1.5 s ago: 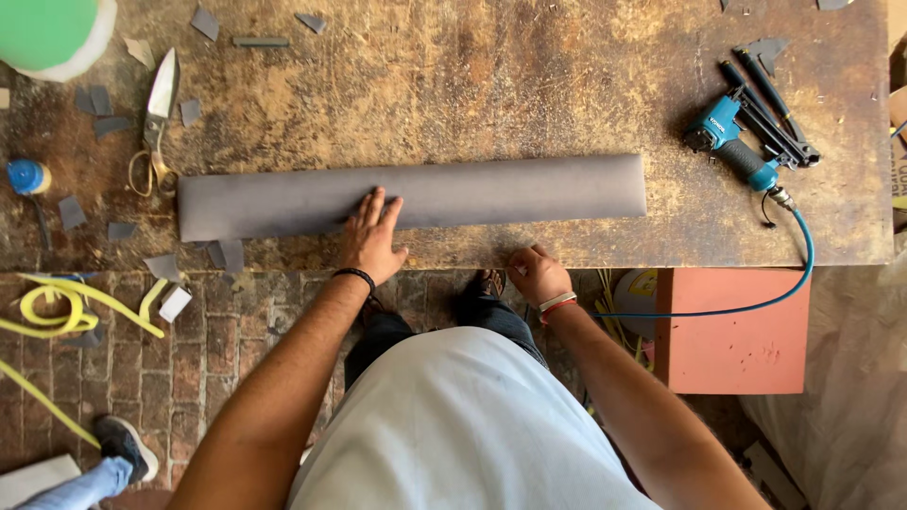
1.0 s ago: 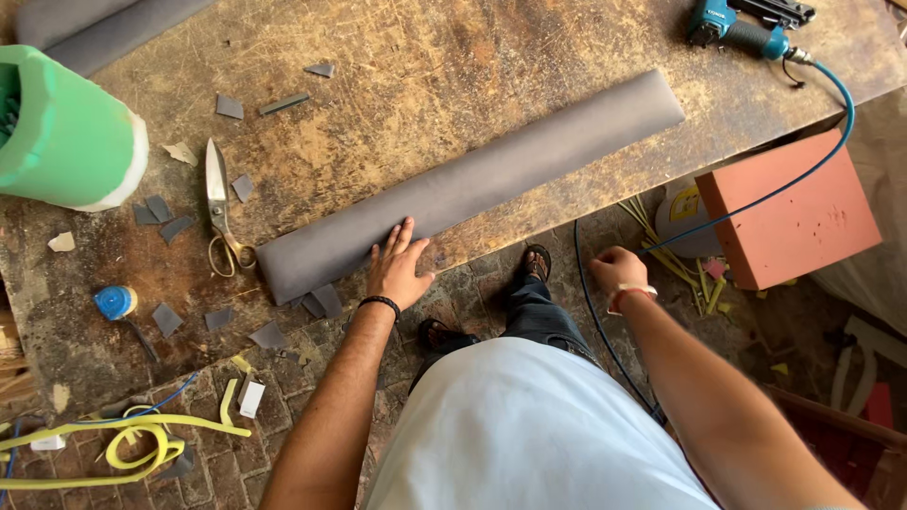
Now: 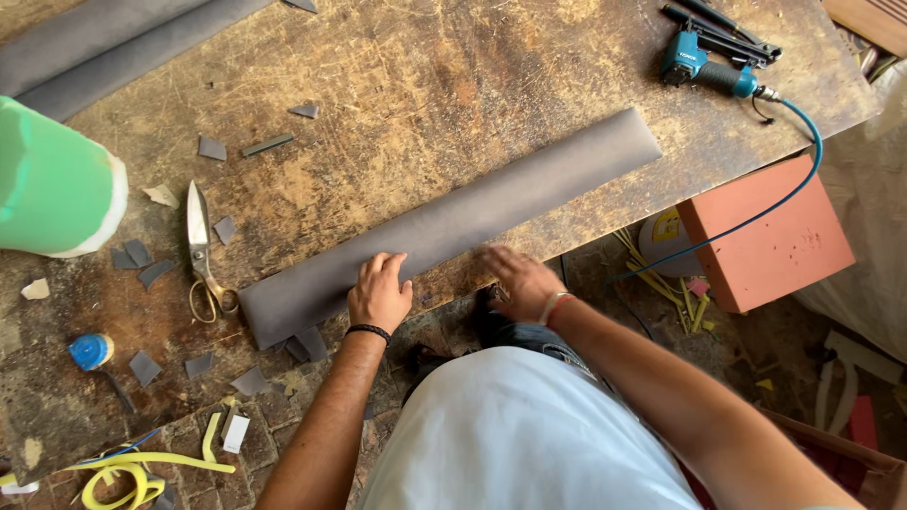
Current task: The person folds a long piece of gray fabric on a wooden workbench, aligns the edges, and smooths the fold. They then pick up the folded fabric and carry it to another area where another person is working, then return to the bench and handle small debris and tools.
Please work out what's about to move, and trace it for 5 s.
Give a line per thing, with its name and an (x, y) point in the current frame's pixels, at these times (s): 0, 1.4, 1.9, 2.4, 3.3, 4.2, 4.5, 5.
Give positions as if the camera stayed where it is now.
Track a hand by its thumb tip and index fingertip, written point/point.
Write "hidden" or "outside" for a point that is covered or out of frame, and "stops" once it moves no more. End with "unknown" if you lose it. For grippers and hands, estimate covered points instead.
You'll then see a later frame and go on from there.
gray fabric-covered padded panel: (92, 31) (92, 31) (92, 31) (92, 31) (334, 34) (474, 159) (473, 163) (458, 170)
left hand: (408, 285)/(400, 257) (445, 260)/(418, 208) (340, 241)/(328, 230) (228, 115)/(202, 66) (350, 154)/(351, 72) (436, 227)/(437, 158) (434, 229)/(441, 162) (418, 229)/(421, 170)
right hand: (494, 302)/(486, 254) (495, 195)/(491, 169) (401, 217)/(402, 236) (430, 241)/(433, 261) (414, 253)/(415, 276) (495, 250)/(497, 262) (488, 256)/(496, 263) (479, 255)/(481, 263)

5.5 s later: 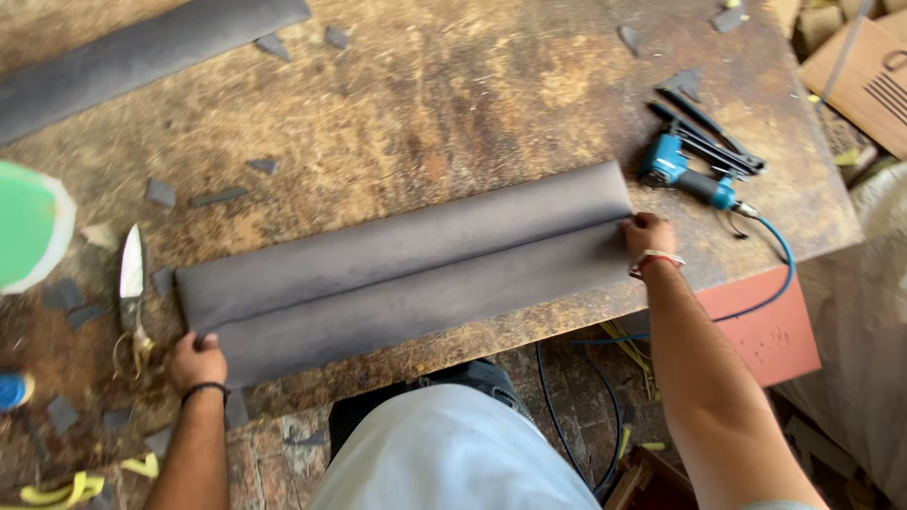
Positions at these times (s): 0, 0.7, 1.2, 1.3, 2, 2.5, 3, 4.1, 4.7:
gray fabric-covered padded panel: (128, 64) (128, 64) (128, 64) (128, 64) (164, 98) (146, 75) (376, 153) (392, 180) (404, 197)
left hand: (212, 329)/(188, 326) (203, 315)/(193, 315) (201, 288)/(169, 274) (192, 274)/(158, 258) (135, 118)/(114, 52) (148, 102)/outside (335, 196)/(334, 91) (338, 316)/(328, 290) (177, 266)/(182, 268)
right hand: (620, 215)/(636, 211) (610, 208)/(623, 199) (389, 244)/(385, 220) (332, 256)/(333, 239) (307, 261)/(324, 294) (301, 266)/(316, 301) (311, 278)/(316, 290) (412, 268)/(414, 257) (391, 217)/(381, 189)

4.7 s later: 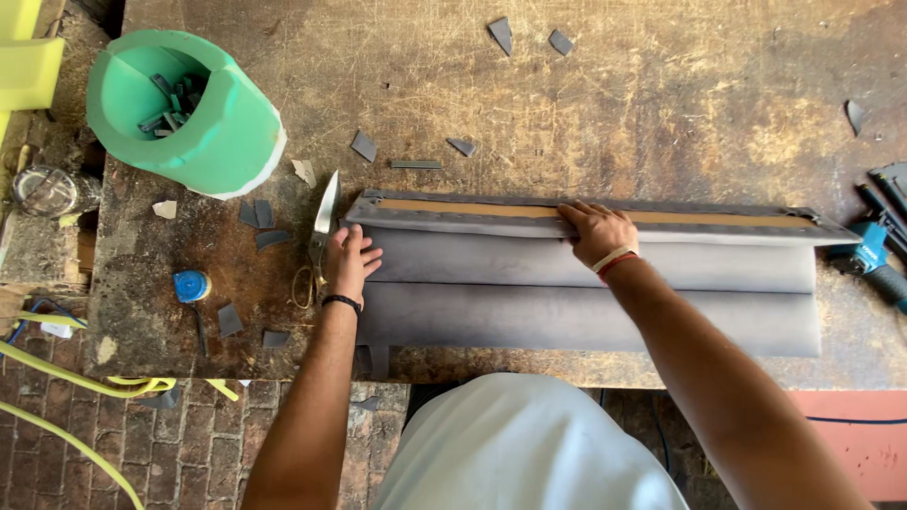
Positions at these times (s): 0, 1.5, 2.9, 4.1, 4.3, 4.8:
gray fabric-covered padded panel: (588, 221) (572, 289) (579, 276) (605, 274) (586, 269) (582, 275)
left hand: (357, 226)/(349, 228) (502, 313)/(490, 266) (469, 322)/(435, 255) (468, 221)/(446, 237) (454, 226)/(439, 238) (408, 240)/(396, 221)
right hand: (563, 235)/(559, 205) (764, 293)/(827, 267) (753, 263)/(764, 247) (562, 264)/(583, 252) (547, 252)/(564, 234) (580, 286)/(604, 249)

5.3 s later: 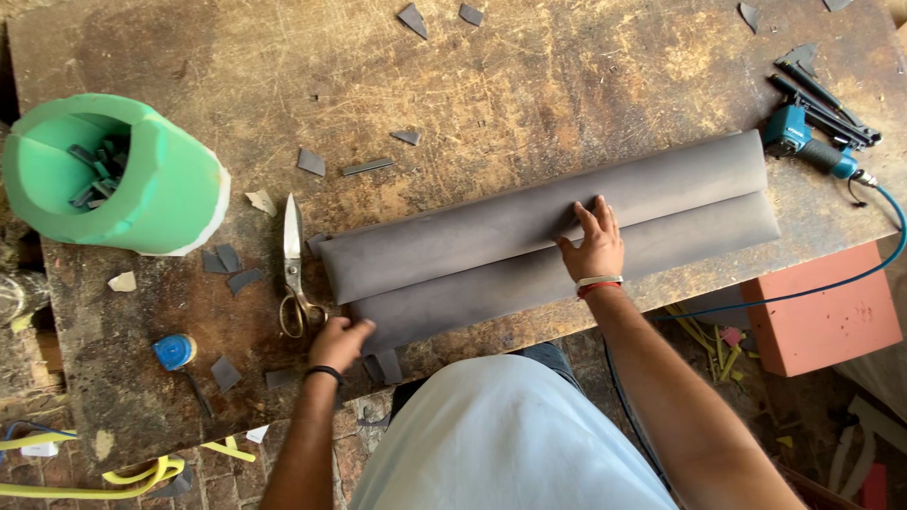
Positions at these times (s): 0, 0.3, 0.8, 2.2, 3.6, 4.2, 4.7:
gray fabric-covered padded panel: (567, 272) (564, 276) (566, 286) (545, 211) (549, 202) (551, 202) (540, 210)
left hand: (367, 321)/(339, 317) (383, 315)/(373, 321) (408, 330)/(381, 309) (345, 244)/(332, 245) (337, 227)/(333, 239) (335, 221)/(332, 235) (332, 222)/(329, 233)
right hand: (559, 239)/(577, 201) (560, 263)/(582, 232) (614, 278)/(604, 283) (579, 198)/(572, 213) stops

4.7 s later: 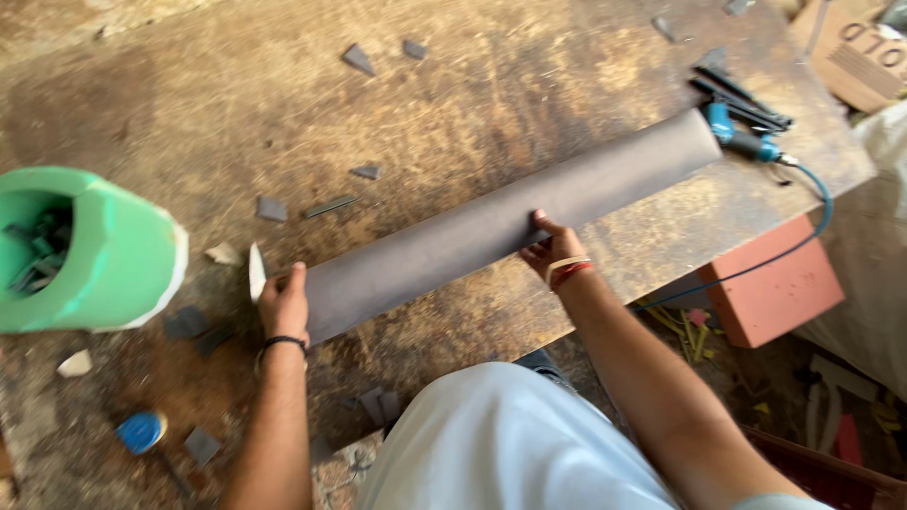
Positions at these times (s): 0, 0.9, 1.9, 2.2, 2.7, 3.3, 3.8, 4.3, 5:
black smartphone: hidden hidden (607, 449) (642, 349) (586, 250) (563, 250) (583, 277) (579, 282) (503, 269)
left hand: (299, 262)/(297, 274) (301, 273)/(260, 271) (409, 297)/(411, 287) (406, 294)/(410, 283) (403, 280)/(399, 264) (420, 380)/(407, 368) (438, 352)/(427, 340) (449, 345)/(439, 332) (412, 331)/(402, 319)
right hand: (538, 205)/(533, 225) (536, 357)/(531, 346) (655, 458)/(658, 463) (608, 407)/(617, 361) (618, 251)/(559, 244) (578, 316)/(555, 244) (603, 242)/(557, 249) (599, 220)/(548, 247) (525, 260)/(488, 244)

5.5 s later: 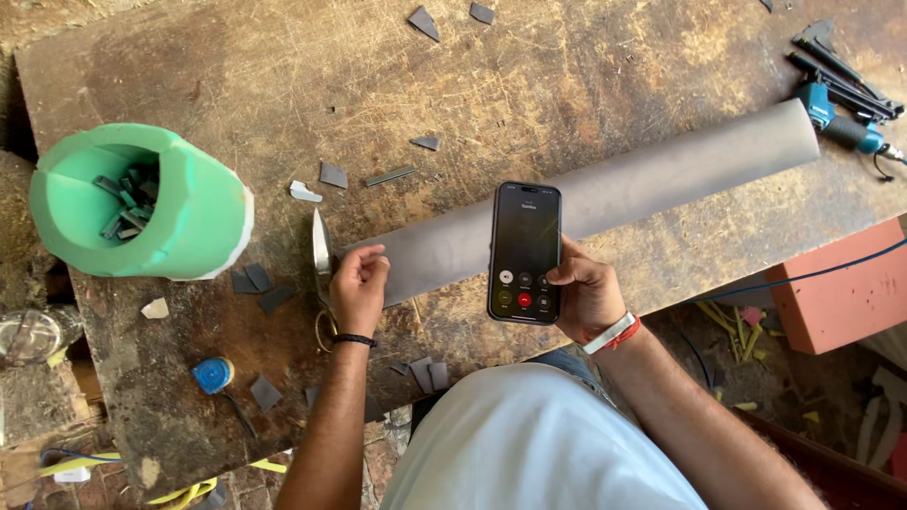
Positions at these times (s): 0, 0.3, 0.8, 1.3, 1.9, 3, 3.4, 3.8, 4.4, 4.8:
gray fabric-covered padded panel: (581, 201) (581, 201) (581, 201) (581, 201) (581, 201) (585, 196) (586, 197) (589, 198) (597, 218) (593, 233)
black smartphone: (526, 252) (422, 235) (372, 151) (380, 165) stops
large brass-handled scissors: (323, 280) (323, 280) (315, 242) (303, 204) (297, 220) stops
left hand: (383, 261)/(379, 251) (367, 254)/(357, 241) (332, 274)/(318, 250) (332, 245)/(321, 229) (361, 266)/(371, 264) (384, 262)/(384, 267) (393, 257)/(386, 262) (395, 258)/(388, 264) (391, 266)/(384, 273) (396, 329)/(383, 327)
right hand: (556, 277)/(522, 228) (476, 228)/(458, 209) (417, 116)/(406, 138) (410, 146)/(435, 158) (428, 182)/(439, 171) (430, 196)/(438, 177) (429, 195)/(436, 177) (429, 197)/(437, 179) (675, 183)/(706, 206) (680, 182)/(638, 176)

